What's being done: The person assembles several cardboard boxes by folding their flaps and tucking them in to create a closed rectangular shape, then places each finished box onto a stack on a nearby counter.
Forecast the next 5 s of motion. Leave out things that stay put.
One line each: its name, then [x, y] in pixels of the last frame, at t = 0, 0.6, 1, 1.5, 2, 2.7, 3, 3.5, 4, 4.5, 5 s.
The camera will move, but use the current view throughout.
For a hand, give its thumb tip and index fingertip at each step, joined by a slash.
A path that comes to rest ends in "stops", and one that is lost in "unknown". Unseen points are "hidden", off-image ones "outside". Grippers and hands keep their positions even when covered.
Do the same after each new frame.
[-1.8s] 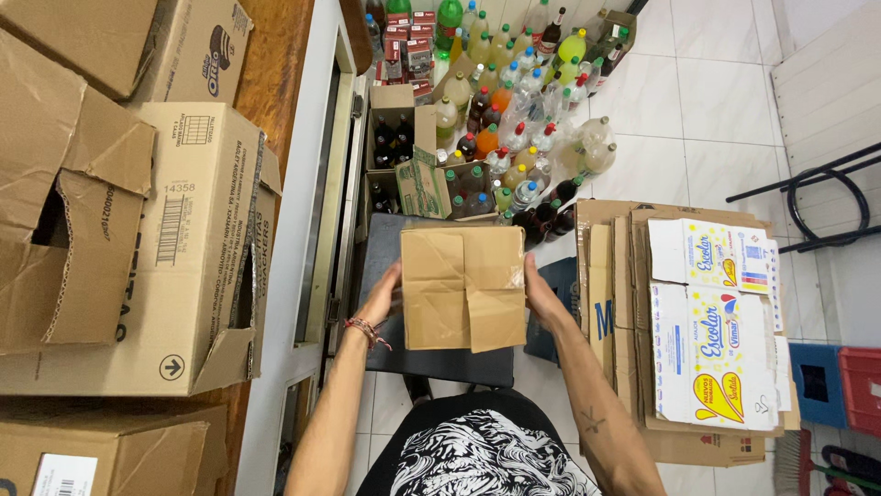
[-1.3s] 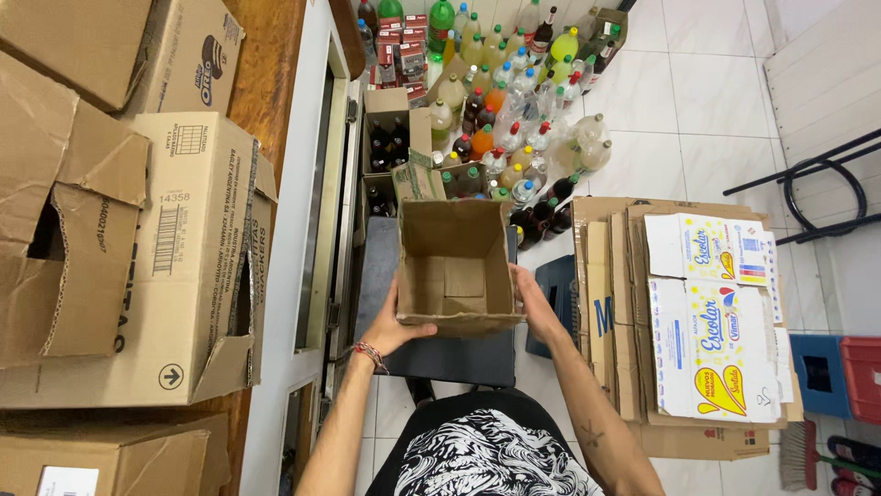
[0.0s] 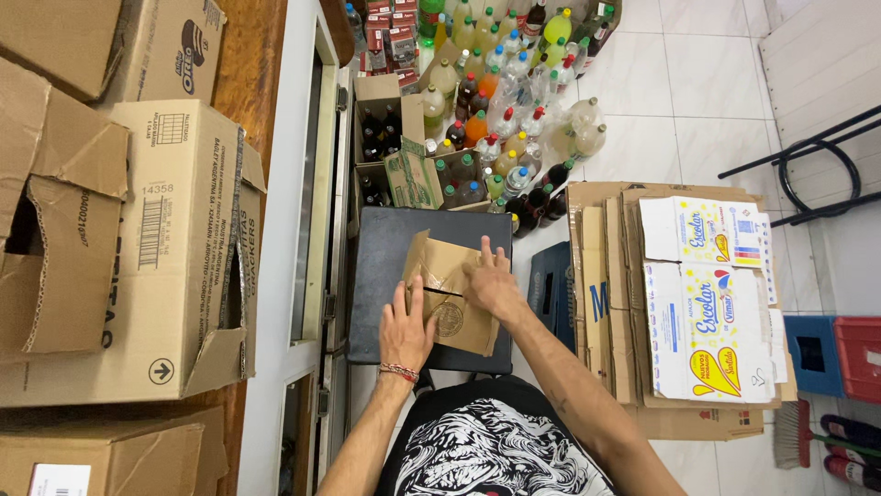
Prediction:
left hand: [433, 318]/[415, 274] [460, 334]/[449, 295] [466, 277]/[466, 263] [462, 248]/[454, 254] [445, 307]/[455, 282] [435, 308]/[432, 302] [433, 299]/[430, 293] [441, 319]/[427, 268] [424, 310]/[430, 264] [453, 329]/[422, 269] [418, 310]/[403, 307]
right hand: [466, 296]/[467, 278] [513, 287]/[521, 241] [490, 288]/[501, 261] [472, 309]/[469, 293] [465, 319]/[460, 297] [461, 321]/[463, 317] [463, 333]/[476, 323] [460, 332]/[448, 301] [441, 350]/[446, 302] [457, 342]/[465, 330] [505, 287]/[523, 270]

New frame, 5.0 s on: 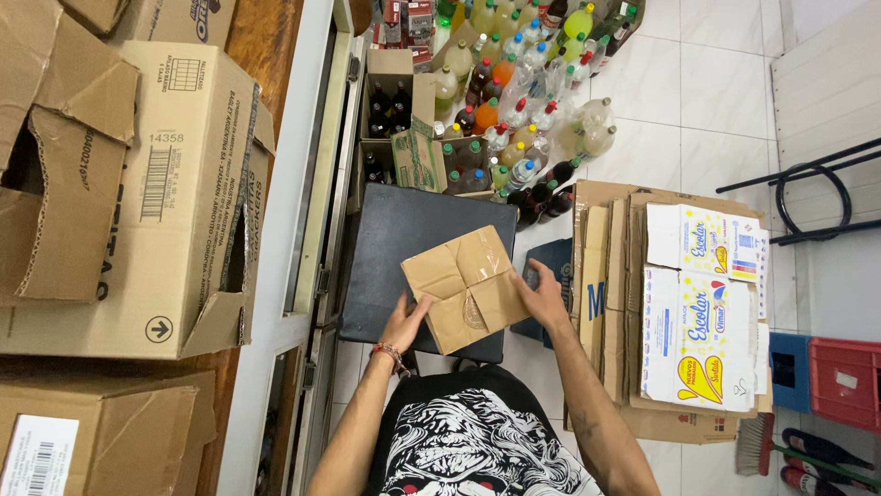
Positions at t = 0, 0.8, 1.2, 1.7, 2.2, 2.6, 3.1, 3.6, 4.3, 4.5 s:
small brown Zuru cardboard box: [464, 289] [471, 255] [439, 256] [249, 313] outside outside stops
white and yellow Escolar cardboard box: [701, 306] [701, 306] [701, 306] [701, 306] [701, 306] [701, 306] [701, 306] [701, 306] [733, 310] [730, 307]
left hand: [421, 290]/[404, 286] [395, 263]/[407, 246] [350, 345]/[351, 302] outside outside outside [119, 486]/[6, 485] [476, 415]/[480, 384] [542, 394]/[538, 398] [548, 384]/[539, 387]
right hand: [510, 276]/[528, 260] [550, 268]/[515, 252] [477, 297]/[479, 249] [370, 336]/[350, 246] outside/[17, 369] outside [110, 429]/[78, 357] [479, 363]/[470, 349] [676, 352]/[725, 358] [699, 361]/[751, 379]

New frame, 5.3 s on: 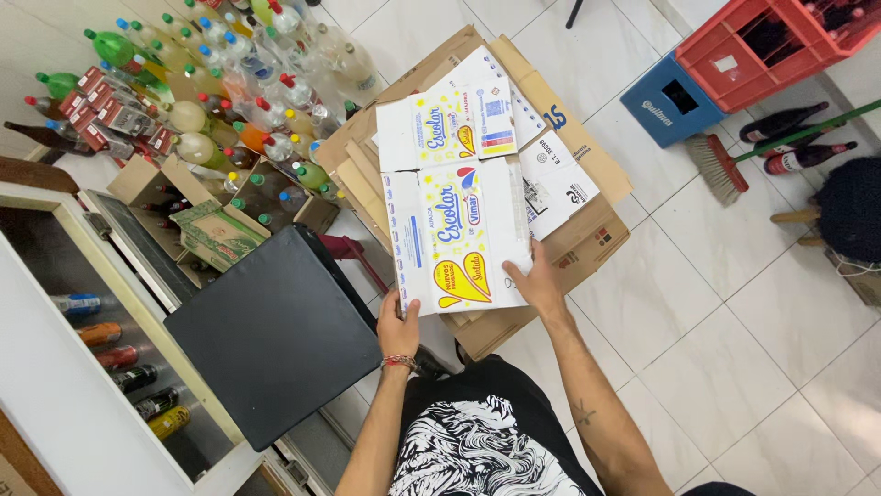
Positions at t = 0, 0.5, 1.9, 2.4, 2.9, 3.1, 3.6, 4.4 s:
white and yellow Escolar cardboard box: [454, 193] [302, 294] [132, 391] [114, 437] [114, 427] [127, 425] [139, 435] [136, 434]
left hand: [417, 298]/[402, 293] [332, 331]/[322, 315] [262, 383]/[270, 361] [268, 391]/[268, 394] [243, 386]/[240, 390] [253, 388]/[243, 390] [211, 413]/[198, 418] [268, 372]/[212, 362]
right hand: [503, 264]/[531, 241] [415, 303]/[426, 277] [296, 292]/[317, 255] [294, 314]/[308, 249] [261, 353]/[253, 302] [272, 367]/[255, 319] [294, 365]/[274, 336] [300, 325]/[292, 282]

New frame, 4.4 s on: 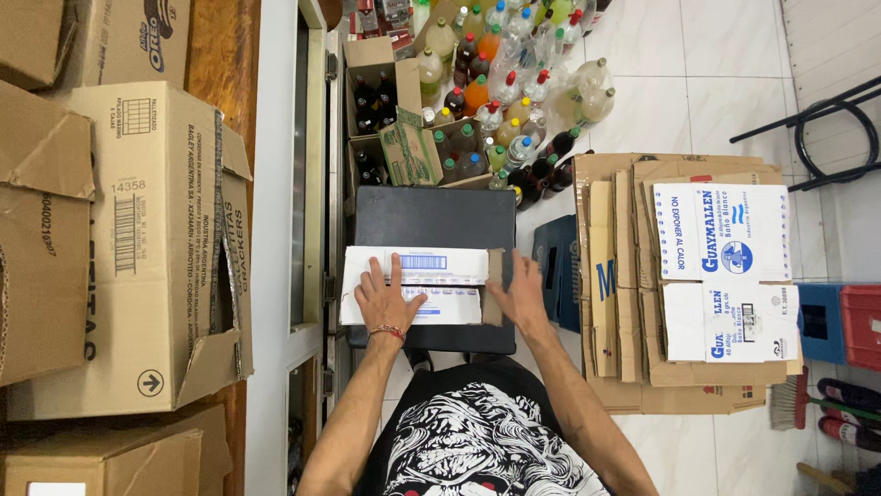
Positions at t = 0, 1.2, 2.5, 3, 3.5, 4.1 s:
white and yellow Escolar cardboard box: [424, 285] [422, 287] [417, 282] [431, 269] [439, 287] [428, 291]
left hand: [425, 294]/[394, 253] [428, 260]/[406, 254] [352, 269]/[346, 269] [310, 268]/[347, 273] [382, 298]/[367, 274] [461, 299]/[435, 253]
right hand: [489, 280]/[511, 243] [446, 313]/[442, 297] [468, 267]/[488, 263] [543, 263]/[511, 277] [495, 277]/[510, 271] [464, 313]/[485, 279]

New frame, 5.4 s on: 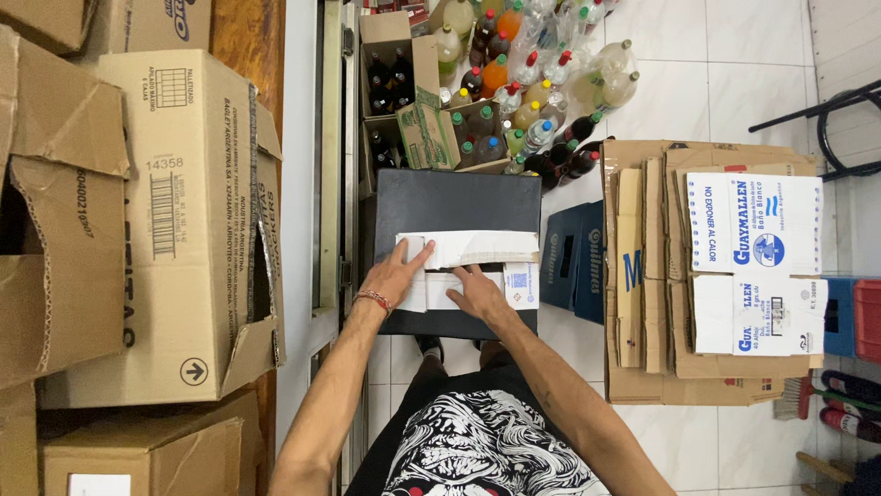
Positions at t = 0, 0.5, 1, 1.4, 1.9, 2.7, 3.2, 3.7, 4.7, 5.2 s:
white and yellow Escolar cardboard box: [464, 271] [459, 273] [467, 269] [490, 238] [513, 282] [403, 492] outside outside outside outside
left hand: [401, 280]/[431, 242] [427, 265]/[417, 251] [425, 270]/[406, 271] [397, 258]/[407, 255] [419, 311]/[405, 292] outside outside outside outside outside/[451, 492]
right hand: [442, 293]/[450, 270] [442, 306]/[469, 302] [521, 254]/[546, 244] [584, 244]/[574, 247] [629, 240]/[583, 235] [476, 359]/[412, 348] outside outside outside outside/[435, 430]

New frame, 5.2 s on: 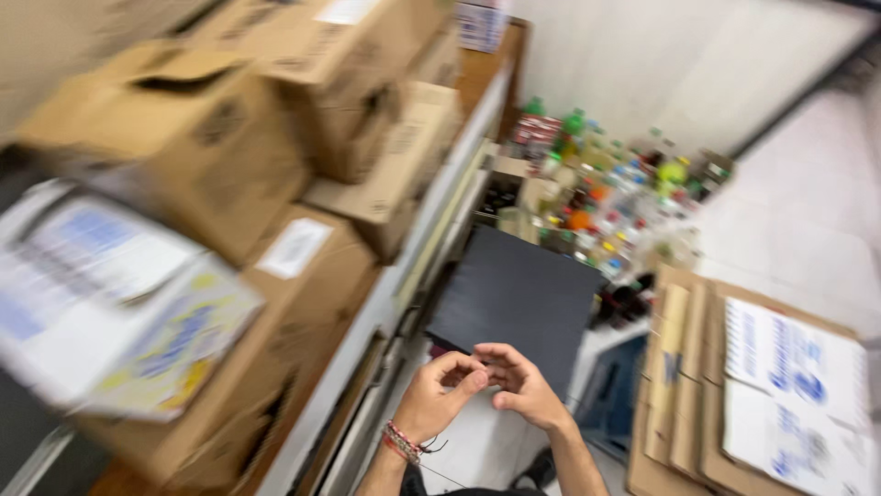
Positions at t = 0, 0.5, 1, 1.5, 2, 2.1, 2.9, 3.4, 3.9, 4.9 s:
white and blue Guaymallen cardboard box: [796, 400] [796, 400] [786, 411] [795, 441] [679, 378] [641, 353] [544, 303] [543, 297] [547, 286] [537, 281]
left hand: [481, 376]/[482, 377] [610, 382]/[607, 392] [636, 415]/[630, 425] [650, 421]/[641, 431] [652, 347]/[641, 326] [646, 327]/[634, 294] [549, 290]/[542, 250] [521, 280]/[527, 268] [520, 308]/[521, 295] [526, 308]/[502, 295]
right hand: [496, 400]/[480, 347] [720, 411]/[710, 413] [814, 481]/outside outside [737, 441]/[752, 445] [707, 409]/[720, 409] [610, 315]/[617, 314] [605, 322]/[610, 319] [584, 300]/[587, 312] [526, 279]/[555, 255]

